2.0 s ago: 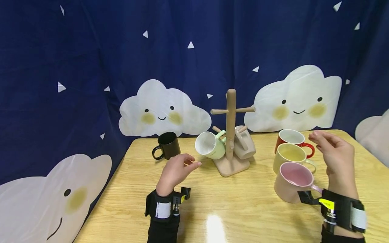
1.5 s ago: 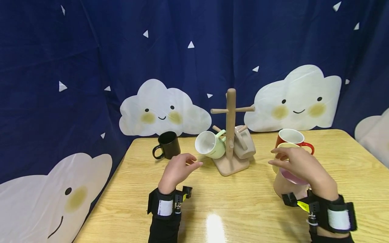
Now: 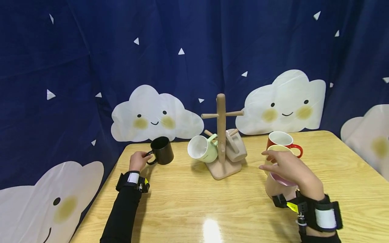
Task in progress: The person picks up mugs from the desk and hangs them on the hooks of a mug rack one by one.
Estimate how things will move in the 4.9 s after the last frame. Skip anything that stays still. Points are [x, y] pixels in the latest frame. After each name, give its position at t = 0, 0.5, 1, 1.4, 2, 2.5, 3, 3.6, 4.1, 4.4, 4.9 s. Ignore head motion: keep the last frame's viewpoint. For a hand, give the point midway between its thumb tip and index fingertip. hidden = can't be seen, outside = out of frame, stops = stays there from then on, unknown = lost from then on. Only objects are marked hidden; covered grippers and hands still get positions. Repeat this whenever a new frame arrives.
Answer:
black mug: [162, 151] [154, 144] [167, 149] [204, 153] [227, 169] [229, 173] [229, 171] [240, 164] [242, 158] [239, 158] [237, 160]
left hand: [152, 157] [143, 146] [153, 152] [187, 153] [209, 163] [208, 165] [209, 164] [197, 158] [189, 157] [190, 158] [192, 159]
right hand: [262, 161] [261, 161] [261, 160] [260, 160] [261, 159] [246, 149] [223, 160] [236, 153] [241, 148] [239, 149] [239, 150]

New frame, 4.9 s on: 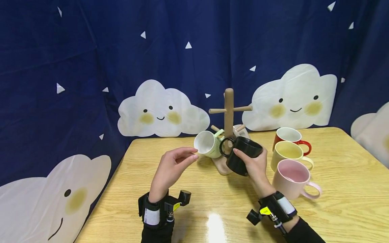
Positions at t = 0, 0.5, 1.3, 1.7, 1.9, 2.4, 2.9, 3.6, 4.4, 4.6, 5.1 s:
black mug: [244, 156] [243, 156] [237, 156] [233, 159] stops
pink mug: [291, 178] [291, 178] [291, 178] [291, 178] [291, 178] [291, 178] [291, 178] [291, 178] [289, 178] [286, 175] [241, 153]
left hand: [200, 154] [202, 156] [202, 156] [202, 156] [203, 157] [190, 152] [189, 158] [191, 162] [192, 161] [194, 161] [196, 161]
right hand: [245, 146] [241, 147] [245, 154] [250, 149] [251, 146] [286, 130] [278, 144] [299, 158] [314, 183] [311, 178] [265, 152]

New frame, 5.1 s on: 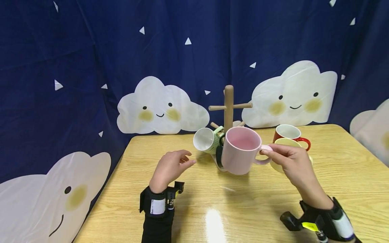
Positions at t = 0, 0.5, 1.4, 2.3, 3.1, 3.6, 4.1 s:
pink mug: [241, 151] [224, 163] [223, 164] [220, 162] [205, 148] [200, 135] [202, 123]
left hand: [195, 158] [194, 157] [212, 145] [226, 152] [205, 142] [196, 125] [198, 116]
right hand: [265, 149] [245, 155] [244, 158] [254, 150] [273, 158] [273, 160] [269, 162]

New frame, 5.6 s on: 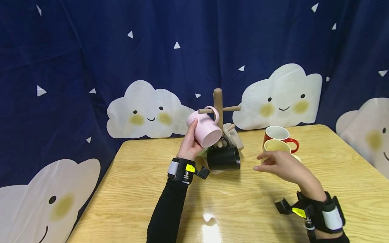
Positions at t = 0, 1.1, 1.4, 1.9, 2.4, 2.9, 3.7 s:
left hand: [200, 122] [158, 137] [168, 153] [179, 168] [181, 168] [182, 168] [185, 170]
right hand: [256, 164] [260, 162] [262, 156] [263, 162] [262, 167] [259, 147] [215, 94]

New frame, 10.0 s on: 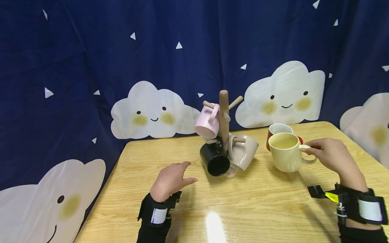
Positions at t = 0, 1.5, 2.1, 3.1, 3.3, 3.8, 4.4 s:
pale yellow mug: [285, 152] [224, 174] [223, 174] [209, 163] [211, 163] [215, 145] [223, 136]
left hand: [195, 172] [207, 166] [227, 161] [212, 155] [212, 154] [209, 136] [218, 126]
right hand: [302, 147] [245, 167] [244, 168] [282, 141] [284, 142] [283, 145] [279, 147]

